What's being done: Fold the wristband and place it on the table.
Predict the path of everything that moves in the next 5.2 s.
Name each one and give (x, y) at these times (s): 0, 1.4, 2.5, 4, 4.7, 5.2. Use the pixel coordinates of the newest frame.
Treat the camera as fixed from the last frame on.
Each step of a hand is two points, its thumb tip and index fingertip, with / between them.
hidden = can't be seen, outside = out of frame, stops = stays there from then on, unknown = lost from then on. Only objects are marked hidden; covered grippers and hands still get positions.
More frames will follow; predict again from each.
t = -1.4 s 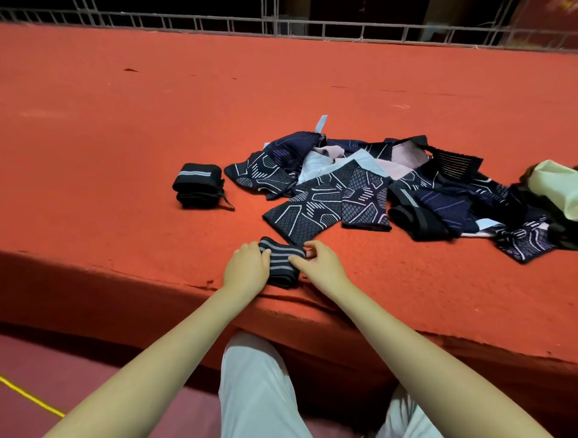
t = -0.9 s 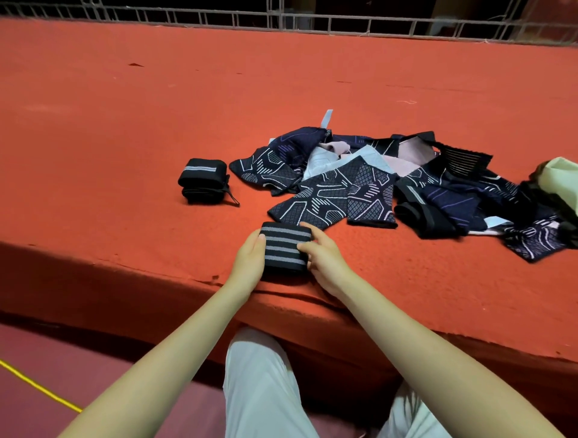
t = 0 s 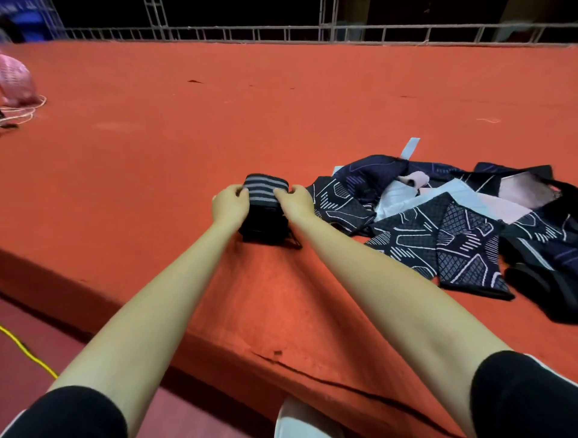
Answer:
black wristband with four grey stripes: (265, 192) (274, 180) (264, 180) stops
black wristband with double grey stripe: (542, 275) (542, 275) (551, 285) (484, 341) (401, 302) (417, 313)
left hand: (244, 190)/(246, 189) (289, 180)/(285, 168) (563, 276)/(524, 249) (462, 333)/(429, 288) (342, 272)/(338, 251) (481, 345)/(479, 325)
right hand: (272, 190)/(279, 196) (326, 204)/(322, 214) outside/(571, 273) (544, 360)/(556, 338) (484, 355)/(489, 332) (484, 364)/(508, 346)

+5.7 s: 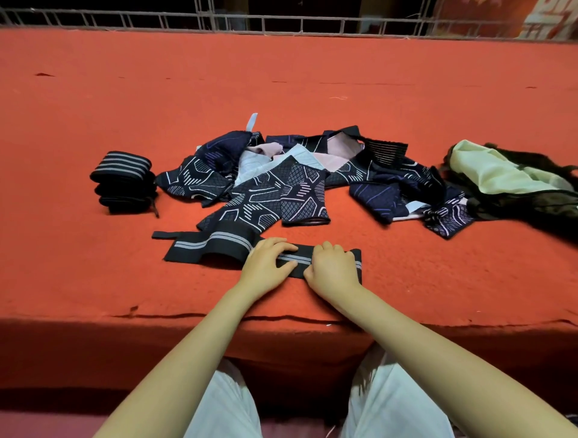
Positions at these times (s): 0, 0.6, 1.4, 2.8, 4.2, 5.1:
black wristband with double grey stripe: (257, 251) (261, 252) (277, 252) (271, 254) (272, 251) (244, 251)
left hand: (296, 262)/(296, 248) (295, 262)/(296, 248) (314, 254)/(316, 239) (335, 247)/(338, 238) (290, 251)/(291, 232) (247, 240)/(242, 236)
right hand: (310, 261)/(319, 252) (385, 259)/(382, 264) (387, 253)/(389, 267) (349, 260)/(354, 246) (309, 260)/(309, 236) (261, 247)/(265, 241)

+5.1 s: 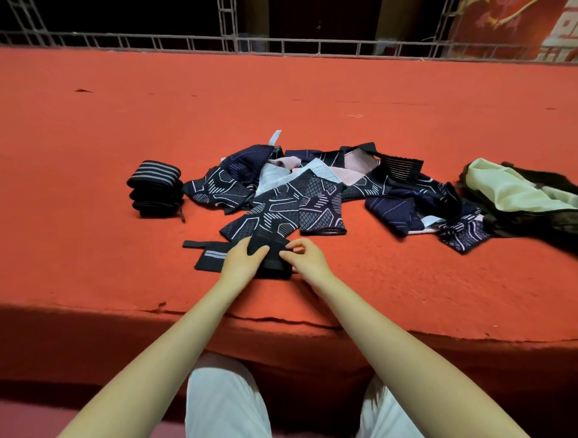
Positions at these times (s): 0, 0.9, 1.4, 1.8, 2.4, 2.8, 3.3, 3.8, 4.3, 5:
black wristband with double grey stripe: (264, 256) (273, 257) (262, 263) (258, 243) (176, 224) (152, 230) (147, 230) stops
black pinstriped wristband: (402, 168) (402, 168) (402, 168) (402, 168) (402, 168) (402, 168) (402, 168) (402, 168) (395, 163) (390, 212)
black sleeve with white geometric pattern: (434, 191) (434, 191) (434, 191) (434, 191) (434, 191) (434, 191) (434, 191) (434, 191) (434, 191) (440, 211)
left hand: (267, 247)/(262, 243) (229, 248)/(236, 241) (246, 260)/(240, 251) (240, 236)/(238, 220) (165, 219)/(167, 218) (137, 225)/(131, 220) (234, 218)/(238, 208) (330, 206)/(334, 199) (323, 201)/(317, 195) (349, 217)/(347, 220)
right hand: (280, 254)/(284, 248) (290, 238)/(301, 232) (280, 245)/(274, 244) (264, 236)/(262, 239) (183, 218)/(189, 224) (167, 236)/(167, 235) (281, 211)/(278, 213) (401, 189)/(401, 186) (397, 166)/(401, 166) (401, 241)/(392, 234)

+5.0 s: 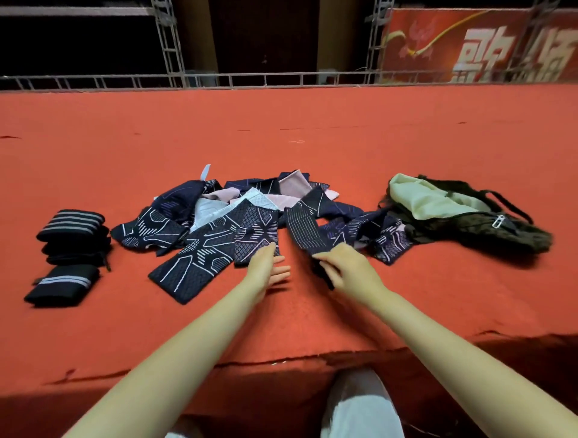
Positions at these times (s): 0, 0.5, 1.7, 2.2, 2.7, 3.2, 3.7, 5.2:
black pinstriped wristband: (309, 237) (313, 253) (300, 284) (266, 291) (260, 290) (262, 288) (257, 286) (252, 299)
black sleeve with white geometric pattern: (354, 229) (385, 258) (382, 259) (373, 263) (370, 258) (368, 264) (360, 267) (358, 274)
left hand: (276, 245)/(278, 247) (307, 263)/(294, 242) (305, 283)/(319, 271) (290, 288)/(300, 269) (284, 283)/(293, 266) (274, 275)/(280, 265) (279, 272)/(281, 263) (300, 313)/(310, 306)
right hand: (322, 263)/(315, 257) (353, 282)/(344, 263) (348, 272)/(342, 273) (337, 287)/(333, 280) (330, 252)/(327, 256) (308, 269)/(304, 264) (310, 277)/(305, 270) (318, 257)/(315, 257)

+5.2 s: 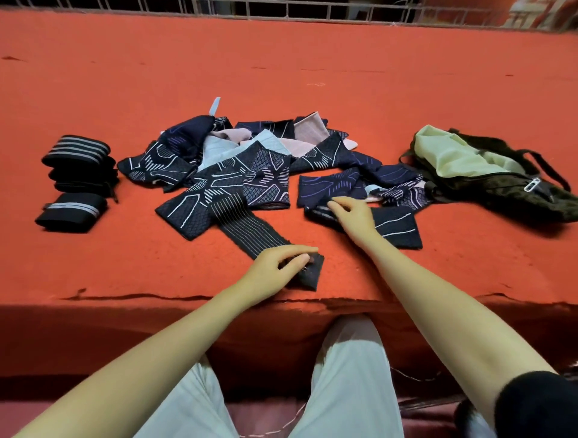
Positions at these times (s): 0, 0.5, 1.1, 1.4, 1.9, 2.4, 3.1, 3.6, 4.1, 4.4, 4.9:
black pinstriped wristband: (259, 238) (259, 239) (268, 241) (268, 239) (271, 240) (263, 236) (222, 260) (219, 255) (218, 255) (202, 254) (199, 255)
left hand: (307, 256)/(318, 251) (263, 227)/(270, 225) (235, 214)/(231, 195) (232, 217)/(227, 209) (234, 205)/(209, 199) (199, 204)/(199, 199) (201, 246)/(199, 214) (270, 249)/(258, 224) (256, 246)/(254, 234) (226, 226)/(237, 233) (231, 248)/(220, 225)
right hand: (330, 206)/(327, 205) (297, 242)/(301, 231) (320, 236)/(332, 241) (339, 252)/(343, 253) (336, 253)/(336, 253) (340, 248)/(337, 247) (275, 224)/(277, 228) (295, 246)/(300, 251) (278, 246)/(289, 262) (253, 224)/(240, 256) (249, 247)/(236, 252)

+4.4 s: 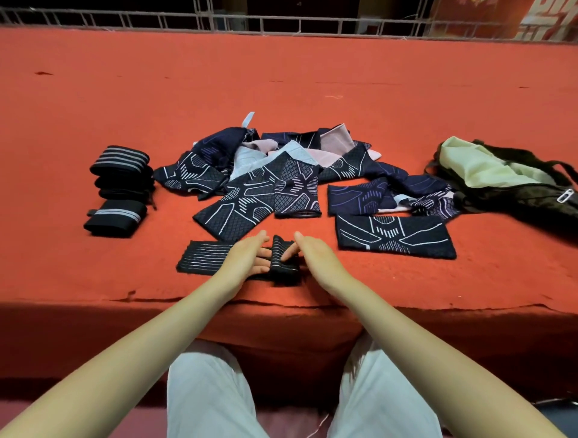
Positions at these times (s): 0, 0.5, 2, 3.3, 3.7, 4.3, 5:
black pinstriped wristband: (244, 260) (239, 261) (241, 263) (209, 259) (196, 223) (123, 201) (116, 208)
left hand: (265, 233)/(274, 241) (269, 255)/(257, 232) (232, 236)/(253, 259) (201, 249)/(198, 248) (183, 226)/(185, 217) (109, 200)/(112, 205) (107, 205)/(100, 213)
right hand: (294, 232)/(282, 262) (288, 254)/(275, 259) (263, 251)/(267, 265) (217, 259)/(230, 262) (207, 226)/(209, 227) (140, 204)/(142, 206) (121, 206)/(139, 206)

